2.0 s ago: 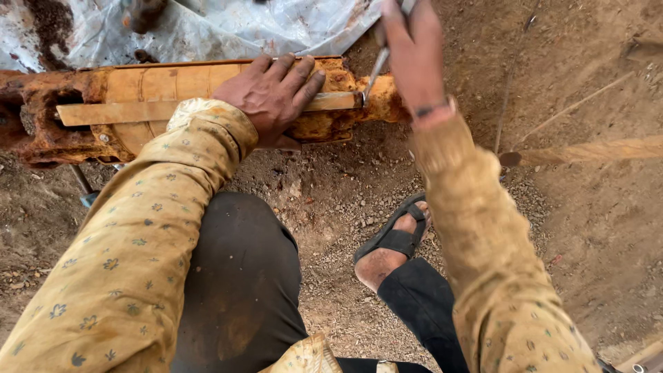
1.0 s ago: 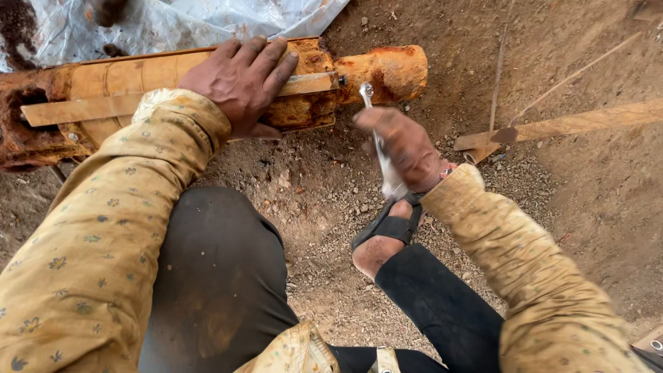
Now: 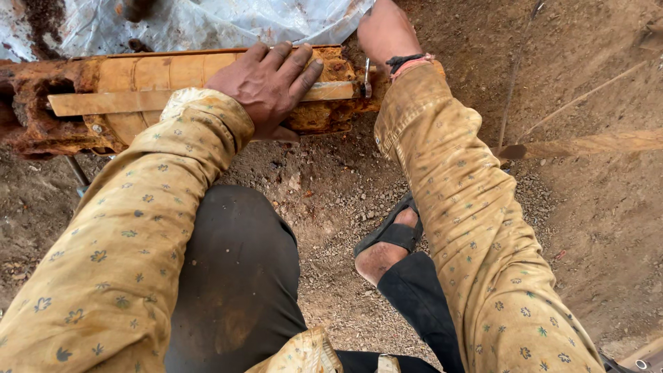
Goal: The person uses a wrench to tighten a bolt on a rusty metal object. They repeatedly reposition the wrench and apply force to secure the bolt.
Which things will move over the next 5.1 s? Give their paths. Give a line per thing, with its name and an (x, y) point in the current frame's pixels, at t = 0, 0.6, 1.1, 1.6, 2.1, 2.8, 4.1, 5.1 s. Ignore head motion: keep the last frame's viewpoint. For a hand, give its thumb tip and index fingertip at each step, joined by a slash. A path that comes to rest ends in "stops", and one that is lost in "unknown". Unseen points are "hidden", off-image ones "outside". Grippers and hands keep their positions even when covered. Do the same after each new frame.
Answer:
silver combination wrench: (368, 64) (369, 123) (365, 127) (454, 108) (378, 46) (363, 72) (367, 118) (406, 52)
right hand: (362, 8)/(370, 5) (375, 168)/(357, 153) (378, 152)/(361, 142) (434, 96)/(421, 95) (373, 22)/(392, 4) (349, 30)/(364, 23) (382, 157)/(361, 143) (421, 16)/(411, 34)

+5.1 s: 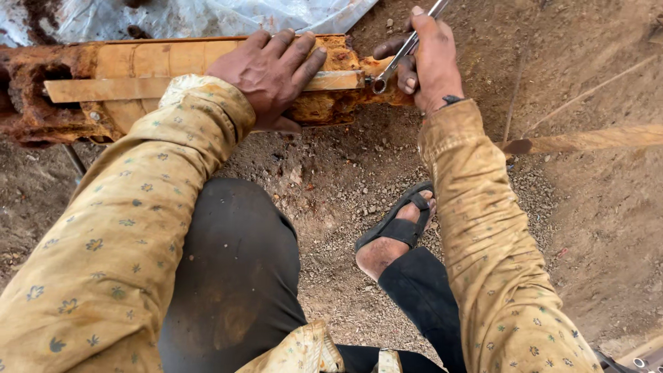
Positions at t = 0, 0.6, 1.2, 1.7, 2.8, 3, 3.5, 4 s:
silver combination wrench: (410, 41) (387, 39) (379, 59) (386, 45) (393, 139) (402, 85) (382, 68) (384, 44)
small steel bolt: (369, 80) (369, 80) (369, 80) (369, 80) (369, 80) (369, 80) (369, 79) (381, 64)
left hand: (296, 133)/(319, 46) (296, 132)/(318, 46) (294, 133)/(318, 47) (295, 130)/(318, 45) (297, 133)/(318, 44) (297, 133)/(323, 46) (297, 138)/(347, 82) (300, 138)/(345, 73)
right hand: (426, 4)/(416, 23) (381, 1)/(388, 8) (374, 19)/(371, 34) outside/(379, 10) (372, 140)/(394, 114) (385, 86)/(394, 70) (379, 82)/(378, 66) (384, 60)/(391, 47)

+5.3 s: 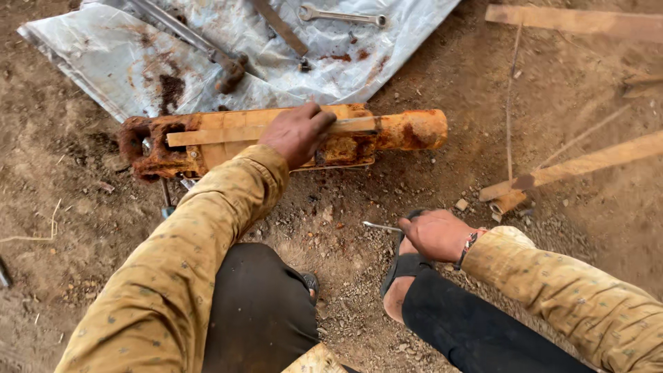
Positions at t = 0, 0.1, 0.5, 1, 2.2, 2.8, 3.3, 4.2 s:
silver combination wrench: (399, 230) (390, 228) (394, 198) stops
metal-handled hammer with rusty head: (192, 38) (192, 38) (192, 38) (192, 38) (192, 38) (192, 38) (192, 38) (195, 5)
left hand: (329, 133)/(331, 120) (322, 135)/(328, 120) (264, 133)/(252, 100) (271, 132)/(250, 102) (361, 195)/(371, 162) (250, 193)/(248, 164) (162, 193)/(136, 185) (248, 28)/(233, 30)
right hand: (413, 237)/(408, 228) (408, 235)/(405, 227) (422, 197)/(410, 164) (400, 156)/(392, 109) (396, 165)/(390, 118) (397, 163)/(394, 119) (396, 164)/(393, 117) (438, 143)/(436, 127)

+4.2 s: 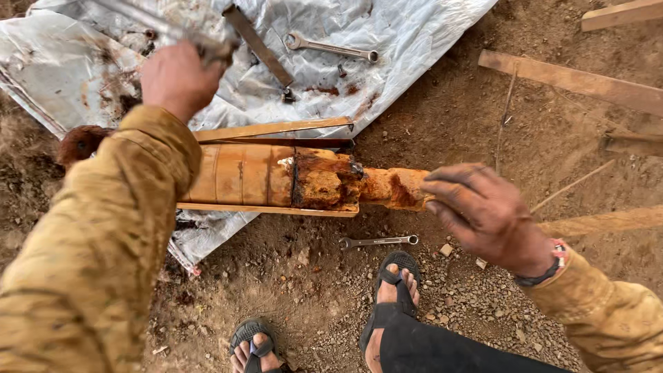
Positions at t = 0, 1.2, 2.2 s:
rusty orange metal cylinder with straps: (254, 176) (254, 176) (240, 175)
metal-handled hammer with rusty head: (166, 26) (417, 224) (407, 222)
left hand: (227, 57)/(209, 56) (294, 240)/(285, 215) (284, 222)/(280, 154)
right hand: (430, 206)/(429, 188) (399, 210)/(396, 196) (389, 223)/(406, 198)

